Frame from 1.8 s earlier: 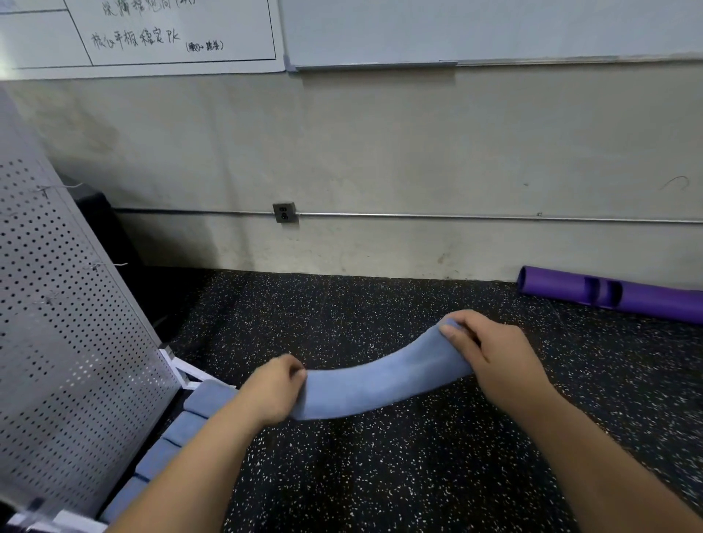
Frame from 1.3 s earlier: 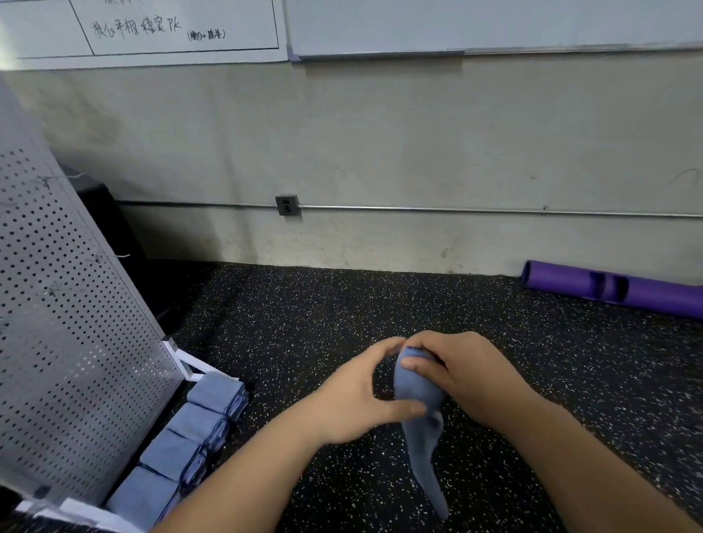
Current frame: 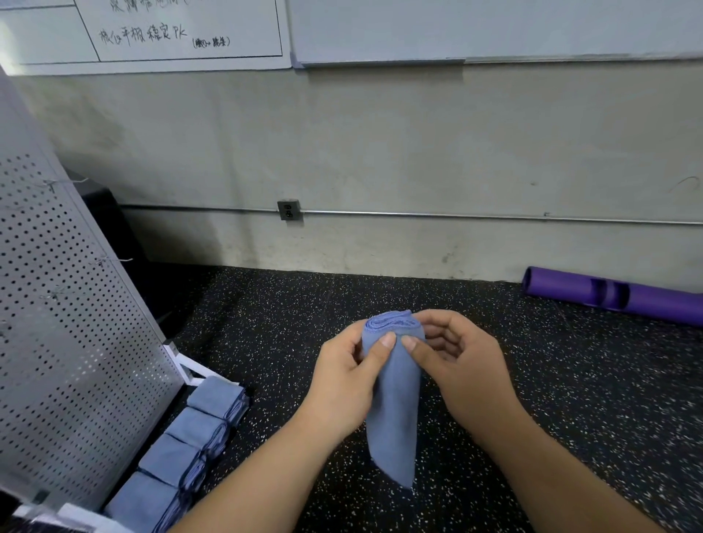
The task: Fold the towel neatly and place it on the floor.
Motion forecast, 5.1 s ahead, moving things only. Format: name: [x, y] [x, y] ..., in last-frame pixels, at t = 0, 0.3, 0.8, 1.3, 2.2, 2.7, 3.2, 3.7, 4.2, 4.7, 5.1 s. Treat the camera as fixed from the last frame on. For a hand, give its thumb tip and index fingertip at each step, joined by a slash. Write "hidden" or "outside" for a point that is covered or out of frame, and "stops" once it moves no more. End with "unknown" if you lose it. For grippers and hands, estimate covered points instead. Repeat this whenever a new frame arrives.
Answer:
blue towel: [393, 393] [399, 386] [397, 392] [403, 401] [403, 382] [402, 385] [395, 388] [406, 385] [385, 360] [379, 354] [389, 353]
left hand: [387, 336]/[397, 323] [391, 338]/[397, 319] [385, 333]/[402, 325] [406, 361]/[402, 344] [390, 352]/[395, 330] [387, 350]/[387, 311] [384, 363]/[386, 333] [391, 344]/[390, 340] [377, 340]/[370, 337] [356, 328]/[362, 322] [352, 322]/[383, 329]
right hand: [408, 342]/[412, 326] [409, 340]/[404, 328] [407, 340]/[403, 317] [432, 317]/[428, 307] [408, 344]/[415, 309] [415, 341]/[405, 317] [407, 370]/[398, 326] [417, 336]/[406, 328] [409, 336]/[411, 335] [381, 381]/[384, 371] [403, 363]/[403, 361]

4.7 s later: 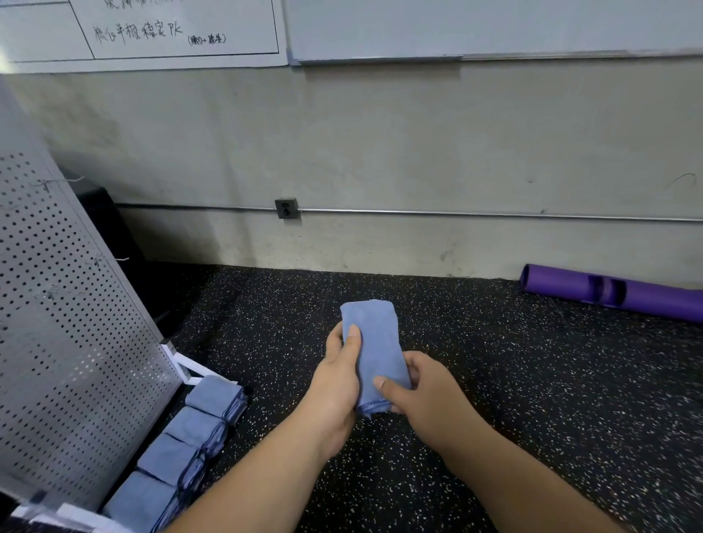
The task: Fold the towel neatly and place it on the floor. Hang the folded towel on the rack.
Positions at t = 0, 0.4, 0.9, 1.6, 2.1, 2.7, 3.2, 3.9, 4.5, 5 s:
blue towel: [377, 352] [386, 351] [378, 341] [358, 353] [261, 378] [147, 442] [56, 402] outside outside outside
left hand: [353, 327]/[359, 321] [349, 320]/[380, 327] [372, 341]/[366, 327] [354, 355]/[328, 318] [282, 391]/[262, 351] [170, 469]/[156, 414] [77, 421]/[61, 365] outside outside outside
right hand: [378, 379]/[381, 369] [400, 361]/[401, 359] [395, 354]/[404, 314] [379, 335]/[388, 303] [292, 359]/[284, 330] [179, 442]/[173, 411] [104, 415]/[115, 345] [6, 291]/[10, 261] [9, 110]/[21, 86] [21, 66]/[3, 56]

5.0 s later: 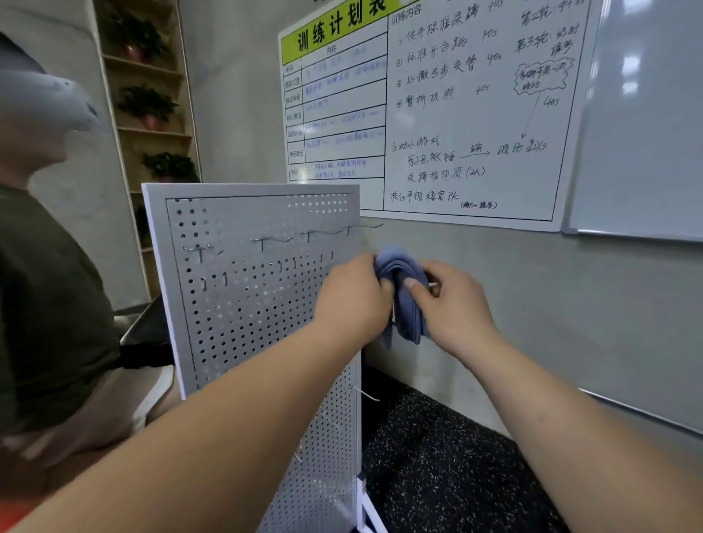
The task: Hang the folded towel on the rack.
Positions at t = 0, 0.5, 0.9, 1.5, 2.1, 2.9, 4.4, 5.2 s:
blue towel: [402, 286] [402, 214] [388, 204] [368, 252] [368, 252] [361, 251] stops
left hand: [384, 274]/[379, 276] [381, 216]/[370, 213] [363, 205]/[357, 201] [367, 233]/[354, 226] [367, 228]/[368, 199] [326, 446]/[324, 395] outside outside
right hand: [410, 280]/[402, 272] [422, 218]/[411, 212] [406, 202]/[395, 198] [383, 234]/[377, 236] [381, 251]/[390, 241] [321, 427]/[343, 385] outside outside

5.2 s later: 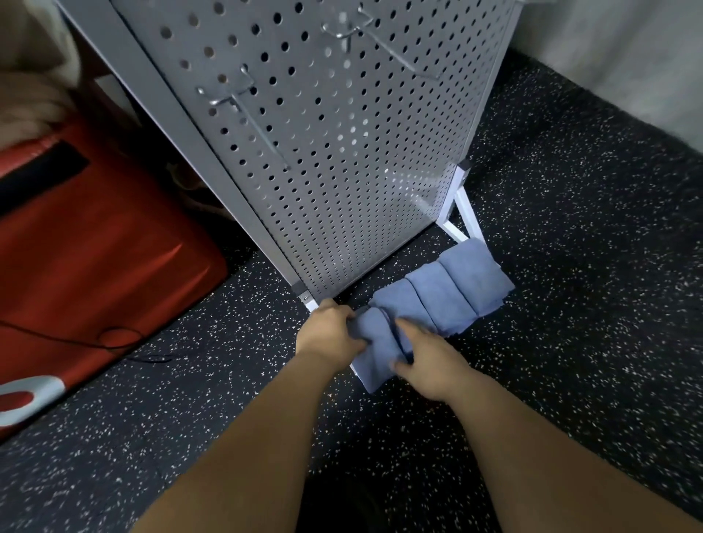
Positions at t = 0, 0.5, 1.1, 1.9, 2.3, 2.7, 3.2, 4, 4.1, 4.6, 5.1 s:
blue towel: [376, 346] [371, 363] hidden hidden hidden hidden hidden hidden hidden hidden hidden
left hand: [359, 340]/[355, 323] [364, 359]/[363, 323] [451, 365]/[385, 224] unknown
right hand: [390, 361]/[396, 314] [381, 369]/[385, 302] [480, 402]/[503, 315] unknown

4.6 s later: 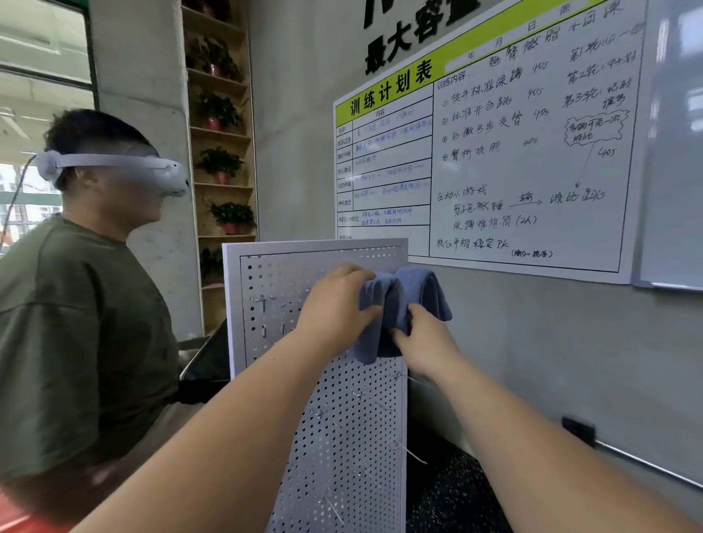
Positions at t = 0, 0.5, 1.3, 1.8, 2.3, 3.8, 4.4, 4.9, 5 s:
blue towel: [380, 313] [357, 345] stops
blue towel: outside outside outside outside outside [366, 376] [357, 286] [346, 284] [347, 287]
left hand: [376, 305]/[372, 276] [380, 396]/[363, 354] outside outside outside [324, 367]/[323, 351] [332, 236]/[331, 235] [323, 246]/[320, 243] [324, 251]/[321, 250]
right hand: [395, 327]/[398, 320] [385, 403]/[402, 368] outside outside outside [363, 384]/[365, 373] [379, 266]/[381, 266] [368, 264]/[366, 267] [370, 267]/[370, 272]

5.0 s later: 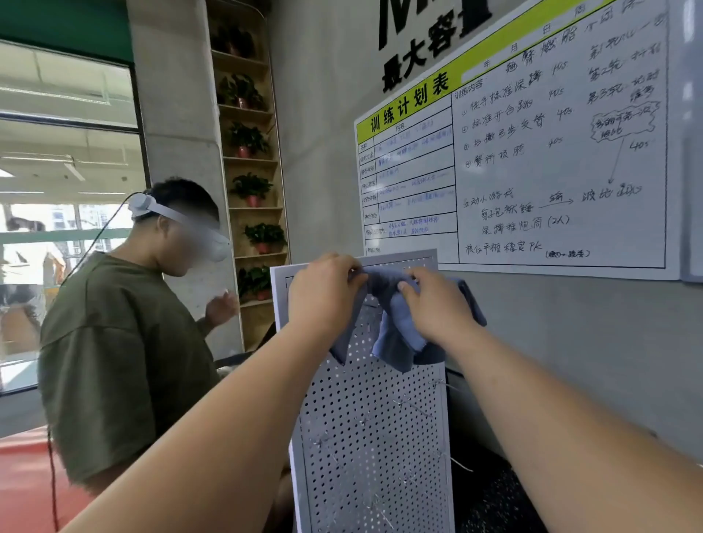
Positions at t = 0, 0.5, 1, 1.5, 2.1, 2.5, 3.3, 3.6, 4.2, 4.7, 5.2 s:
blue towel: [381, 299] [371, 331] [371, 333] [373, 325] stops
left hand: [360, 268]/[357, 267] [364, 289]/[356, 283] [370, 298]/[363, 294] [373, 329]/[357, 311] outside outside outside outside outside outside outside/[369, 509]
right hand: [403, 280]/[403, 284] [391, 303]/[385, 300] [388, 308]/[390, 284] [397, 345]/[408, 313] outside/[443, 510] outside outside outside outside outside outside/[401, 526]

